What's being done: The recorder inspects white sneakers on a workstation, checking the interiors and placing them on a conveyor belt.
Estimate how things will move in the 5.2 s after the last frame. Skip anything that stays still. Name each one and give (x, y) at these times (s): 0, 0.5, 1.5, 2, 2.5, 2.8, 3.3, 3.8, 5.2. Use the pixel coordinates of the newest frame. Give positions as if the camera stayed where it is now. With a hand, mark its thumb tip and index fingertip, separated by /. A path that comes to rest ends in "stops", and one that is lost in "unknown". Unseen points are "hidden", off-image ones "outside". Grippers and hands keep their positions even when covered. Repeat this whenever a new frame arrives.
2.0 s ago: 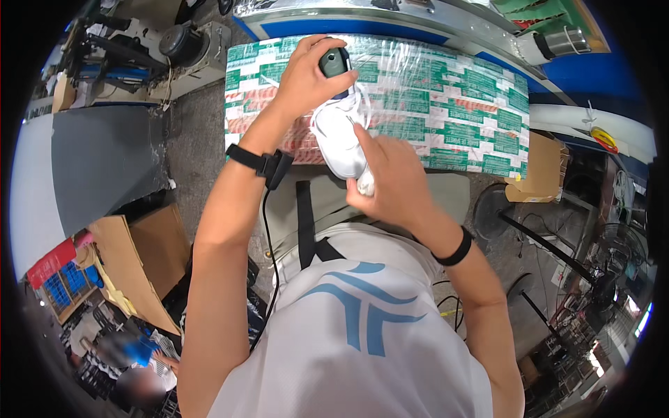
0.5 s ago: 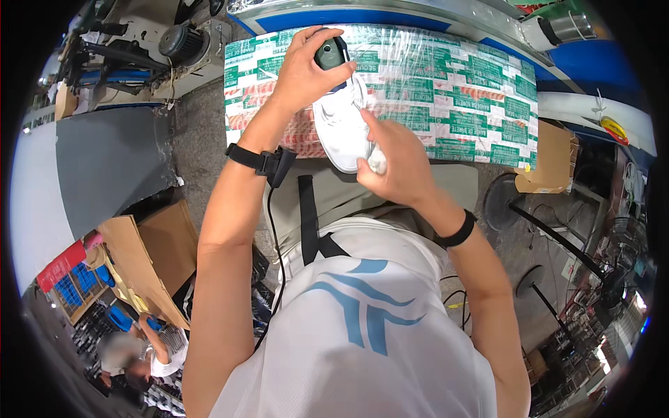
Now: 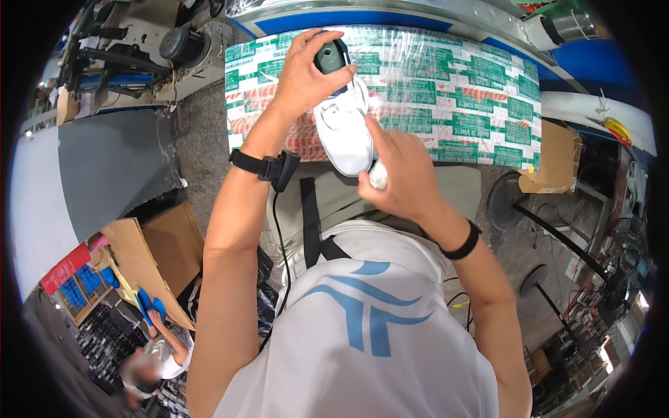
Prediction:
white sneaker with green last: (342, 115) (340, 114) (283, 110) outside outside outside outside hidden hidden
white sneaker with green last: hidden hidden hidden outside outside outside (338, 106) (339, 103) (347, 109)
small hand tool with white wrapped handle: (377, 176) (371, 178) (438, 100) (430, 99) (423, 104) (422, 104) (427, 94) (362, 156) (395, 178)
left hand: (351, 71)/(342, 36) (347, 71)/(339, 35) (278, 91)/(252, 80) outside outside outside (349, 114)/(316, 88) (256, 74)/(252, 66) (354, 81)/(331, 27)
right hand: (366, 175)/(372, 120) (357, 178)/(367, 121) (427, 94)/(444, 63) (420, 93)/(441, 57) (415, 98)/(426, 75) (418, 97)/(426, 79) (419, 88)/(429, 73) (350, 155)/(350, 100) (381, 178)/(379, 122)

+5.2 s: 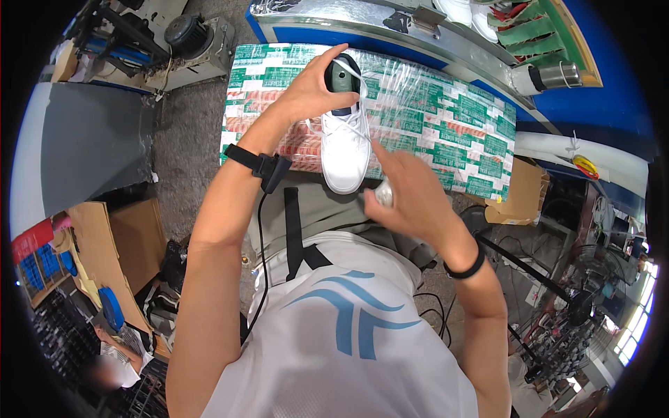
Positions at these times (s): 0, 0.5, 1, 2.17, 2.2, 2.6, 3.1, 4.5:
white sneaker with green last: (345, 125) (346, 125) (345, 127) (349, 131) (348, 131) (345, 128) (345, 130) (329, 124)
small hand tool with white wrapped handle: (384, 193) (385, 183) (370, 207) (349, 191) (346, 192) (372, 189) (371, 194) (386, 179)
left hand: (357, 101)/(346, 47) (357, 100)/(346, 46) (357, 100)/(346, 49) (363, 103)/(350, 53) (362, 103)/(349, 52) (357, 99)/(347, 48) (355, 99)/(344, 47) (322, 98)/(315, 53)
right hand: (370, 192)/(377, 141) (365, 191)/(375, 145) (355, 206)/(370, 155) (338, 188)/(345, 139) (335, 188)/(343, 138) (356, 195)/(361, 146) (356, 190)/(371, 143) (368, 180)/(384, 133)

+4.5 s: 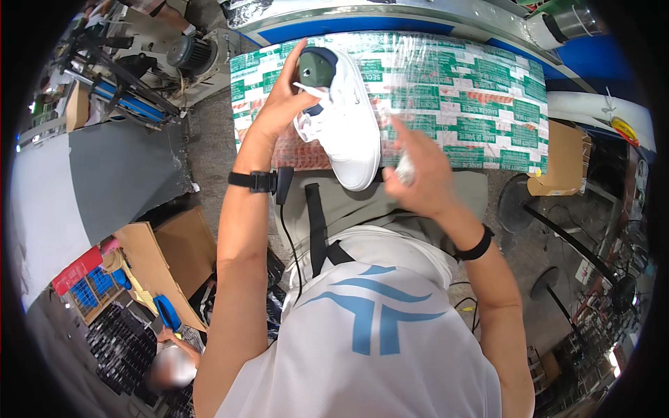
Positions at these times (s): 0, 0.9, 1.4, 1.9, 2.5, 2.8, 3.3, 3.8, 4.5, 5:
white sneaker with green last: (340, 117) outside outside hidden hidden hidden hidden hidden hidden hidden
white sneaker with green last: hidden outside outside outside (359, 115) (354, 117) (345, 125) (351, 115) (361, 108) (364, 118)
small hand tool with white wrapped handle: (405, 169) (440, 107) (437, 109) (436, 109) (430, 119) (367, 159) (380, 157) (361, 147) (351, 157) (402, 157)
left hand: (323, 94)/(307, 47) outside outside outside (327, 124)/(322, 123) (314, 73)/(310, 73) (315, 59)/(313, 62) (366, 84)/(367, 41) (363, 87)/(365, 47) (365, 87)/(358, 41)
right hand: (386, 172)/(394, 119) (430, 101)/(452, 65) (429, 104)/(450, 68) (428, 104)/(448, 71) (411, 121)/(436, 79) (358, 161)/(359, 107) (369, 156)/(367, 104) (341, 157)/(354, 108) (340, 163)/(343, 120) (377, 175)/(376, 135)

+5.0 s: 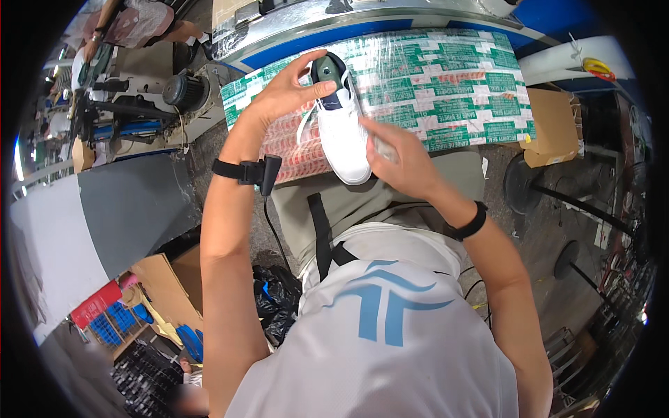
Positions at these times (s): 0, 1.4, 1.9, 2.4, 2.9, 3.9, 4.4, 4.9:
white sneaker with green last: (341, 120) (344, 129) (349, 128) (356, 129) (357, 129) (352, 133) stops
small hand tool with white wrapped handle: (383, 149) (390, 189) (365, 167) (379, 173) (372, 187) (390, 173) (379, 196) (388, 193)
left hand: (337, 93)/(326, 55) (342, 94)/(332, 59) (350, 95)/(335, 58) (352, 94)/(336, 56) (352, 93)/(335, 56) (349, 95)/(335, 57) stops
right hand: (362, 170)/(357, 135) (375, 188)/(373, 137) (358, 170)/(347, 120) (368, 181)/(358, 130) (359, 193)/(349, 145) (373, 179)/(369, 132) (372, 194)/(366, 141) (379, 194)/(370, 140)

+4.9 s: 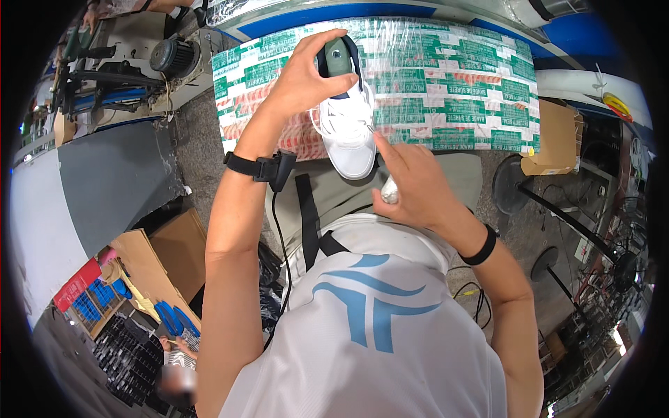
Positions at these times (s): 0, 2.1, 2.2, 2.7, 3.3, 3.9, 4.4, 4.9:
white sneaker with green last: (346, 113) hidden outside outside hidden hidden hidden hidden
white sneaker with green last: hidden outside (294, 3) (331, 104) (326, 106) (333, 108) stops
small hand tool with white wrapped handle: (389, 191) (418, 83) (417, 80) (432, 89) (338, 150) (372, 146) (400, 200) (380, 147)
left hand: (352, 79)/(344, 33) outside outside (286, 108)/(272, 101) (328, 82)/(336, 42) (334, 85)/(335, 40) (337, 80)/(338, 39) (344, 81)/(343, 39)
right hand: (378, 189)/(376, 132) (411, 77)/(422, 71) (411, 74)/(422, 68) (410, 95)/(429, 60) (331, 148)/(325, 97) (348, 159)/(353, 104) (387, 204)/(380, 144) (361, 155)/(364, 101)

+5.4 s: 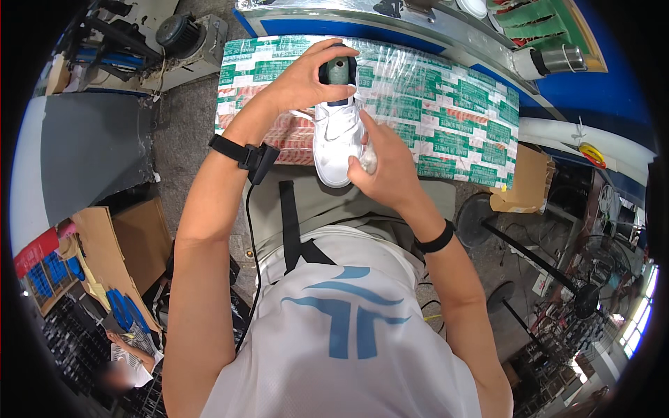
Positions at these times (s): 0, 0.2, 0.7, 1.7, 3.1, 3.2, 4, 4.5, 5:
white sneaker with green last: (338, 121) (336, 123) (337, 120) (338, 122) (336, 124) (336, 122) (271, 44) outside outside
small hand tool with white wrapped handle: (368, 160) (368, 205) (333, 173) (365, 186) (356, 194) (357, 190) (414, 112) (408, 118) (402, 121)
left hand: (352, 93)/(356, 55) (352, 94)/(358, 54) (354, 95)/(360, 54) (349, 93)/(355, 54) (343, 95)/(350, 53) (340, 93)/(348, 51) (274, 47)/(243, 24) outside outside
right hand: (352, 164)/(365, 115) (352, 202)/(363, 147) (323, 171)/(331, 119) (347, 191)/(352, 137) (347, 193)/(354, 138) (347, 187)/(357, 132) (401, 108)/(415, 80) (402, 112)/(412, 95) (397, 115)/(404, 98)

